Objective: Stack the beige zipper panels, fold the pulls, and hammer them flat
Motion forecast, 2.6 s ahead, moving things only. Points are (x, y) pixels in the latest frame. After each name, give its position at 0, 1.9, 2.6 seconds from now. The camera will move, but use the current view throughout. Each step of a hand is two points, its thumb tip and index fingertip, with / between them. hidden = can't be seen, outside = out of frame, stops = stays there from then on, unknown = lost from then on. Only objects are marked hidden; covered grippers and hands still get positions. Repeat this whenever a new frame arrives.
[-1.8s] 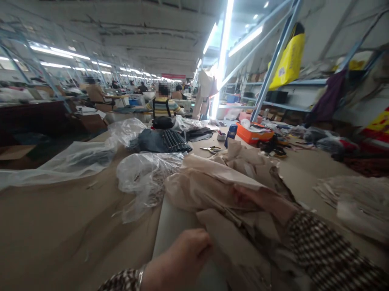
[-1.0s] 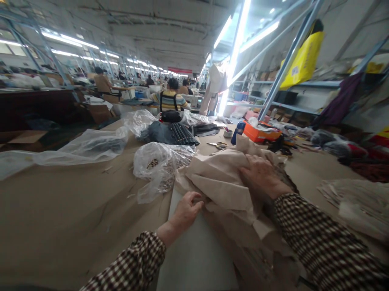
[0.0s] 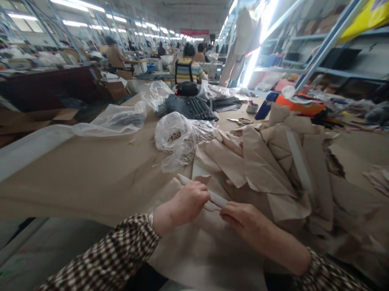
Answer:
beige zipper panel: (204, 234) (206, 217) (214, 262)
left hand: (208, 198)/(207, 206) (201, 187)/(202, 184) (197, 248)/(210, 228)
right hand: (223, 219)/(222, 226) (222, 185)/(218, 187) (230, 236)/(230, 248)

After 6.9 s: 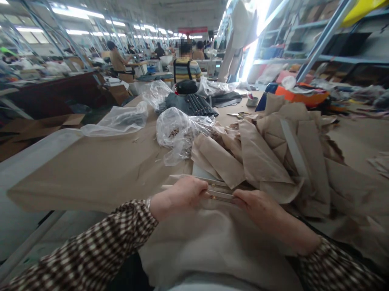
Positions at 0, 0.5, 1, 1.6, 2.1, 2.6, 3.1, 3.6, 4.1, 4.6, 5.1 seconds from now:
beige zipper panel: (216, 234) (216, 211) (204, 174) stops
beige zipper panel: (219, 162) (219, 162) (215, 155) (245, 149) (222, 178) (247, 163) (230, 216) (228, 259) (215, 224) (201, 177) (201, 177)
beige zipper panel: (301, 158) (301, 158) (301, 158) (301, 158) (301, 158) (301, 158) (301, 158) (301, 158) (301, 158) (301, 158) (299, 149)
left hand: (208, 194)/(202, 198) (210, 192)/(210, 193) (211, 195)/(213, 195) (214, 166)/(215, 165) (223, 157)/(219, 148) (212, 146)/(208, 155) (240, 170)/(236, 170) (199, 224)/(192, 232) (203, 191)/(198, 192) (202, 202)/(214, 196) (206, 193)/(213, 187)
right hand: (235, 199)/(238, 205) (232, 191)/(232, 189) (229, 158)/(228, 152) (245, 140)/(241, 146) unknown

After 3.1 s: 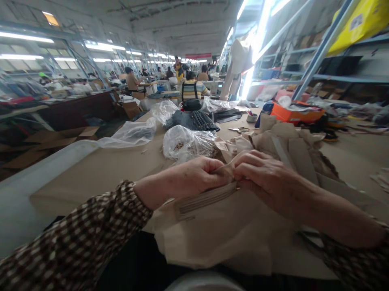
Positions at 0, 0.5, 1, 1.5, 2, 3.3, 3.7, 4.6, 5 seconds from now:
beige zipper panel: (219, 214) (220, 255) (214, 233) (201, 188) stops
beige zipper panel: (292, 158) (292, 158) (292, 158) (292, 158) (292, 163) (245, 193) (213, 249) (215, 229) (218, 228)
beige zipper panel: (262, 176) (262, 176) (262, 176) (262, 176) (262, 176) (262, 176) (262, 176) (262, 176) (246, 177)
left hand: (231, 181)/(230, 182) (198, 231)/(192, 238) (204, 202)/(199, 203) (203, 213)/(215, 208) (207, 204)/(214, 199) (262, 153)/(258, 125) (196, 225)/(186, 231) (210, 209)/(214, 208) (209, 209)/(214, 208)
right hand: (242, 176)/(243, 184) (241, 237)/(244, 242) (233, 209)/(234, 214) (252, 188)/(249, 189) (290, 167)/(295, 168) (285, 161)/(293, 169) (226, 221)/(225, 224) (230, 201)/(223, 198) (276, 196)/(265, 183)

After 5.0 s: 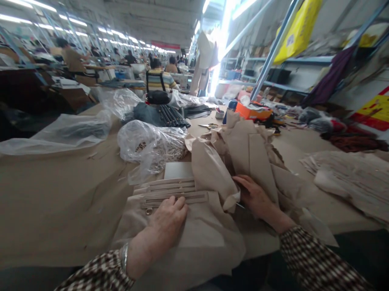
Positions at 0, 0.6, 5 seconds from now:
beige zipper panel: (216, 174) (213, 175) (180, 245)
left hand: (180, 215)/(185, 212) (181, 214)/(186, 211) (170, 204)/(160, 211)
right hand: (242, 189)/(232, 178) (234, 189)/(226, 181) (201, 203)/(202, 208)

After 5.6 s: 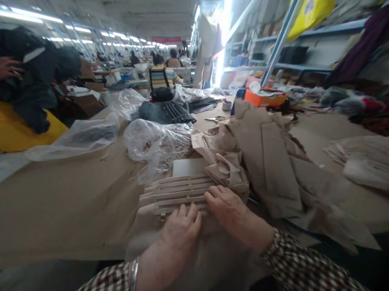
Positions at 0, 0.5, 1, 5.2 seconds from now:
beige zipper panel: (230, 172) (224, 167) (291, 123) outside
right hand: (211, 202)/(207, 202) (232, 191)/(233, 186) (334, 106)/(320, 123) unknown

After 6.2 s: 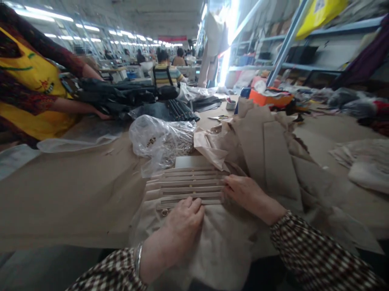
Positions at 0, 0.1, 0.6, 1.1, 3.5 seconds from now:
beige zipper panel: (270, 158) (270, 158) (270, 158) (267, 166) hidden
left hand: (199, 221)/(205, 210) (197, 224)/(204, 208) (196, 227)/(204, 207) (196, 220)/(204, 209) (232, 162)/(223, 153)
right hand: (226, 185)/(228, 187) (237, 168)/(236, 166) (229, 161)/(227, 162) (287, 161)/(284, 165) unknown

